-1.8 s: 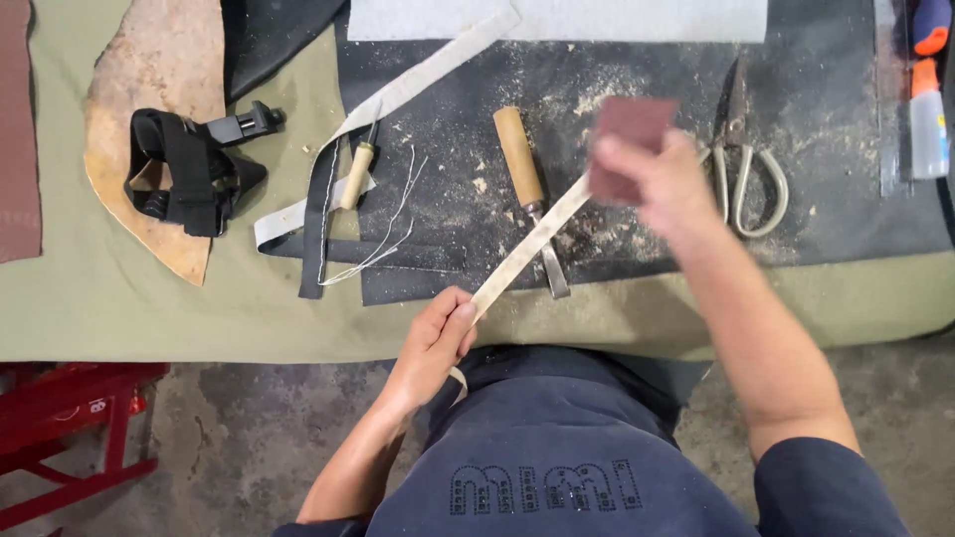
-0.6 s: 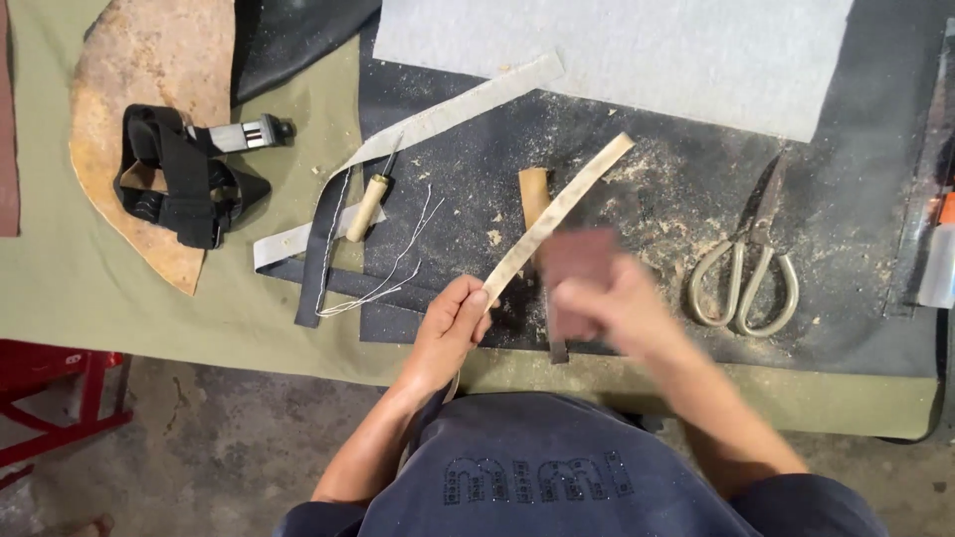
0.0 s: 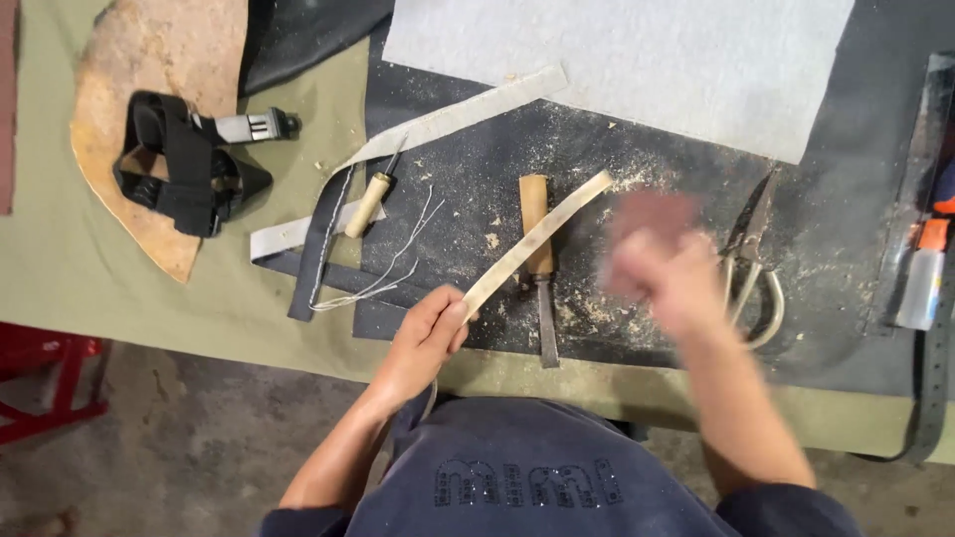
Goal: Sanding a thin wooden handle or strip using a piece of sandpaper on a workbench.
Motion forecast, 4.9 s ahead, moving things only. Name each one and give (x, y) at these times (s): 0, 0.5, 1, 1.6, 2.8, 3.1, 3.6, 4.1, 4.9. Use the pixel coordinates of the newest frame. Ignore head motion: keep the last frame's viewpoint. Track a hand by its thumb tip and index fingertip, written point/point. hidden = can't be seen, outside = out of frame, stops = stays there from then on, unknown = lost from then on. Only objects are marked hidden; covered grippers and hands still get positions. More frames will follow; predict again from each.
reddish-brown folded sandpaper: (648, 239) (757, 182) (555, 321) (535, 349) (545, 315) (549, 289) (699, 220) (658, 236) (633, 234)
thin pale flexible strip: (515, 258) (489, 285) (508, 294) (572, 298) (571, 250) (574, 240) (511, 298) (540, 319) (527, 313)
left hand: (461, 305)/(474, 326) (420, 330)/(431, 351) (473, 331)/(475, 339) (477, 366)/(486, 368) (498, 319)/(507, 346) (504, 327)/(508, 345) (480, 342)/(488, 360) (490, 356)/(496, 377) (484, 349)/(494, 368)
right hand: (637, 218)/(656, 202) (710, 173)/(722, 177) (533, 333)/(527, 281) (506, 374)/(520, 323) (514, 338)/(519, 300) (522, 304)/(530, 281) (663, 231)/(692, 200) (628, 240)/(650, 231) (615, 230)/(631, 222)

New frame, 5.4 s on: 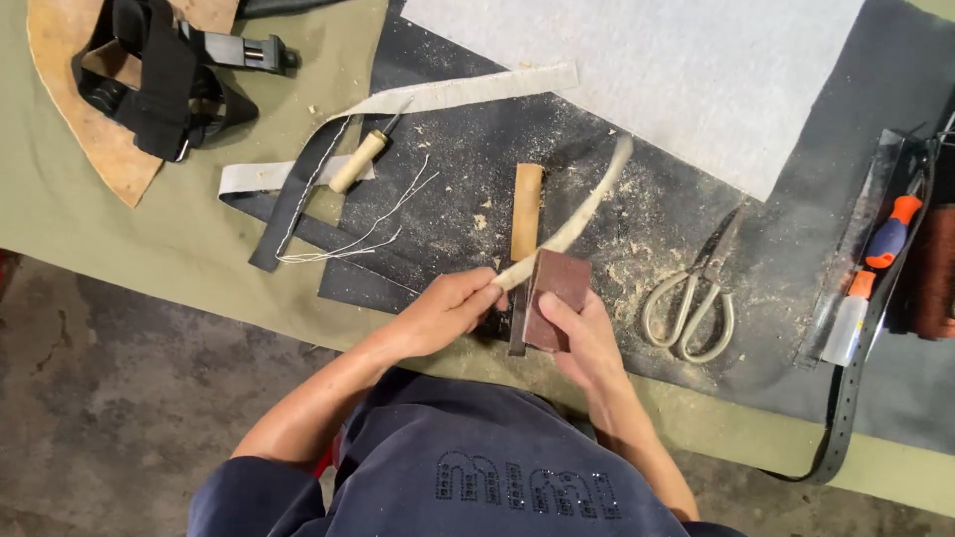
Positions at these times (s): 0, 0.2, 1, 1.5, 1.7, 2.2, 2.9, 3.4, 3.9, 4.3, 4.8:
reddish-brown folded sandpaper: (557, 298) (544, 284) (548, 295) (628, 252) (540, 291) (548, 270) (536, 293) (697, 192) (558, 270) (711, 209) (620, 212)
thin pale flexible strip: (525, 268) (586, 241) (589, 243) (510, 260) (574, 241) (510, 275) (569, 242) (521, 266) (517, 286) (483, 257) (518, 267)
left hand: (489, 293)/(495, 315) (496, 304)/(494, 330) (507, 304)/(505, 328) (474, 294)/(476, 318) (491, 287)/(497, 283) (491, 300)/(500, 289) (494, 290)/(502, 300) (450, 307)/(462, 322) (498, 295)/(503, 308) (439, 296)/(450, 308) (460, 297)/(469, 311)
right hand: (533, 299)/(543, 280) (514, 285)/(523, 269) (525, 288)/(534, 272) (595, 264)/(589, 245) (519, 288)/(526, 274) (528, 261)/(533, 253) (516, 285)/(524, 275) (690, 190)/(702, 182) (534, 265)/(547, 254) (669, 202)/(678, 198) (600, 205)/(617, 197)

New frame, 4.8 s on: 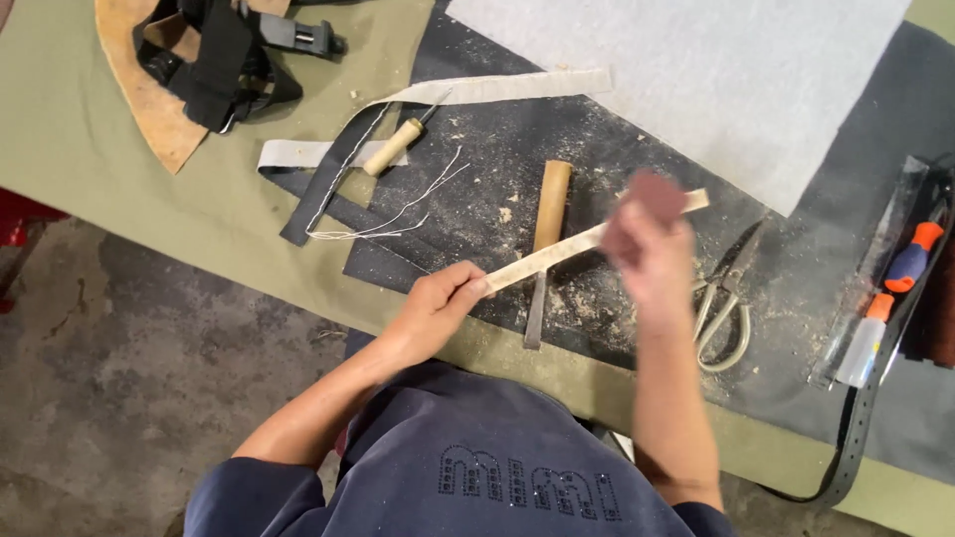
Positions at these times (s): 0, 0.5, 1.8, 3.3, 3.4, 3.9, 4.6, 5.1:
reddish-brown folded sandpaper: (645, 213) (577, 299) (618, 250) (729, 196) (768, 185) (625, 311) (553, 284) (754, 219)
thin pale flexible strip: (540, 260) (550, 237) (540, 208) (592, 252) (592, 258) (591, 188) (627, 252) (614, 258)
left hand: (481, 285)/(489, 299) (512, 257)/(523, 280) (513, 262)/(512, 243) (471, 312)/(478, 332) (469, 316)/(462, 337) (496, 288)/(510, 278) (513, 288)/(511, 293) (474, 297)/(476, 312)
right hand: (625, 205)/(642, 199) (549, 299)/(566, 270) (586, 251)/(593, 237) (724, 177)/(732, 173) (760, 168)/(773, 166) (602, 315)/(619, 264) (532, 283)/(541, 269) (753, 206)/(763, 208)

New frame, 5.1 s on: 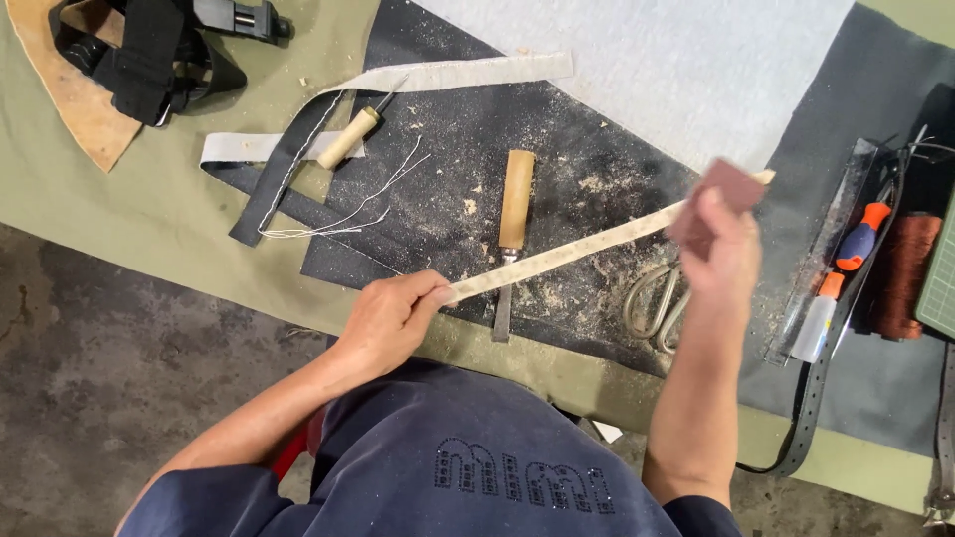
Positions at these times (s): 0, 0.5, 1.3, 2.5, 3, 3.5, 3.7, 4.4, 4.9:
reddish-brown folded sandpaper: (716, 204) (536, 284) (589, 234) (631, 219) (774, 213) (527, 315) (520, 300) (631, 213) (584, 237)
thin pale flexible strip: (582, 248) (563, 225) (510, 235) (554, 235) (515, 219) (532, 198) (579, 205) (550, 242) (527, 258)
left hand: (442, 291)/(445, 307) (436, 263)/(442, 269) (423, 245)/(421, 250) (422, 306)/(428, 319) (394, 307)/(392, 327) (457, 288)/(469, 274) (474, 296)/(479, 275) (418, 310)/(430, 325) (506, 270)/(499, 247)
right hand: (716, 192)/(725, 194) (537, 290)/(545, 235) (571, 241)/(562, 225) (618, 207)/(629, 189) (788, 192)/(773, 195) (503, 321)/(517, 264) (495, 300)/(506, 260) (619, 197)/(627, 189) (569, 226)/(574, 214)

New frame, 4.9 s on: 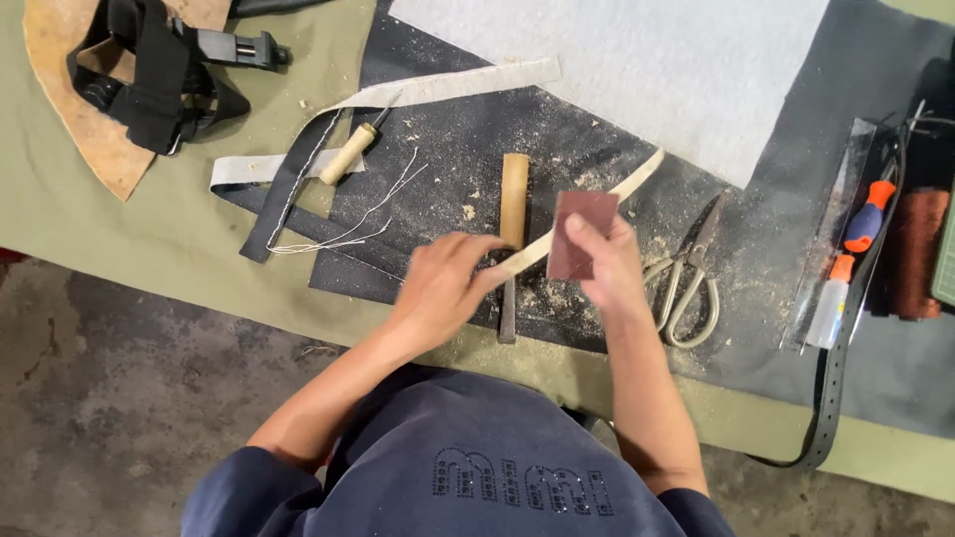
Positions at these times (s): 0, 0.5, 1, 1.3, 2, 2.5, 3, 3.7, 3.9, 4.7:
reddish-brown folded sandpaper: (582, 233) (737, 216) (654, 230) (560, 286) (662, 269) (559, 290) (639, 237) (560, 261) (567, 255) (566, 273)
thin pale flexible strip: (527, 257) (478, 244) (529, 268) (518, 259) (490, 229) (521, 265) (516, 286) (514, 270) (528, 263) (533, 278)
left hand: (506, 269)/(500, 248) (451, 269)/(453, 285) (483, 289)/(475, 305) (489, 277)/(487, 293) (448, 240)/(448, 252) (512, 270)/(518, 274) (475, 302)/(474, 327) (497, 282)/(492, 308) (518, 273)/(515, 295) (522, 282)/(523, 306)
right hand: (567, 223)/(571, 211) (725, 201)/(717, 205) (655, 211)/(654, 209) (542, 270)/(552, 254) (653, 257)/(653, 244) (530, 290)/(558, 246) (633, 219)/(641, 205) (543, 249)/(554, 240) (556, 236)/(565, 224) (561, 255)/(572, 240)

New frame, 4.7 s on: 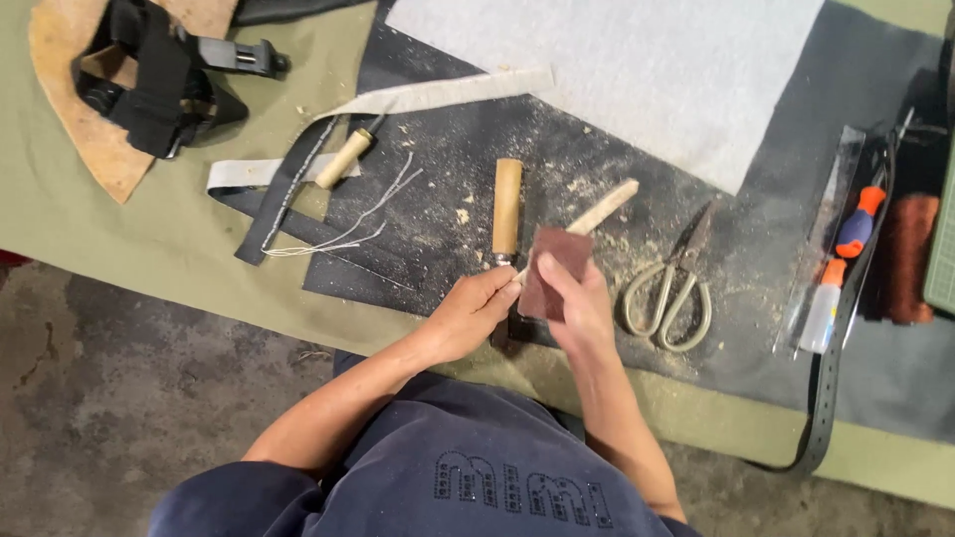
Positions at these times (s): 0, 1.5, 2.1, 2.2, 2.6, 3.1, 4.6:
reddish-brown folded sandpaper: (555, 272) (581, 265) (555, 281) (602, 252) (631, 247) (548, 287) (683, 212)
left hand: (511, 281)/(513, 305) (509, 290)/(511, 312) (511, 287)/(508, 304) (510, 289)/(509, 305) (500, 291)/(499, 307) (495, 294)/(497, 307) (459, 307)/(477, 324)
right hand: (549, 253)/(561, 240) (568, 253)/(574, 239) (552, 259)/(560, 242) (584, 242)/(591, 231) (603, 227)/(608, 218) (542, 259)/(556, 247) (683, 191)/(690, 184)

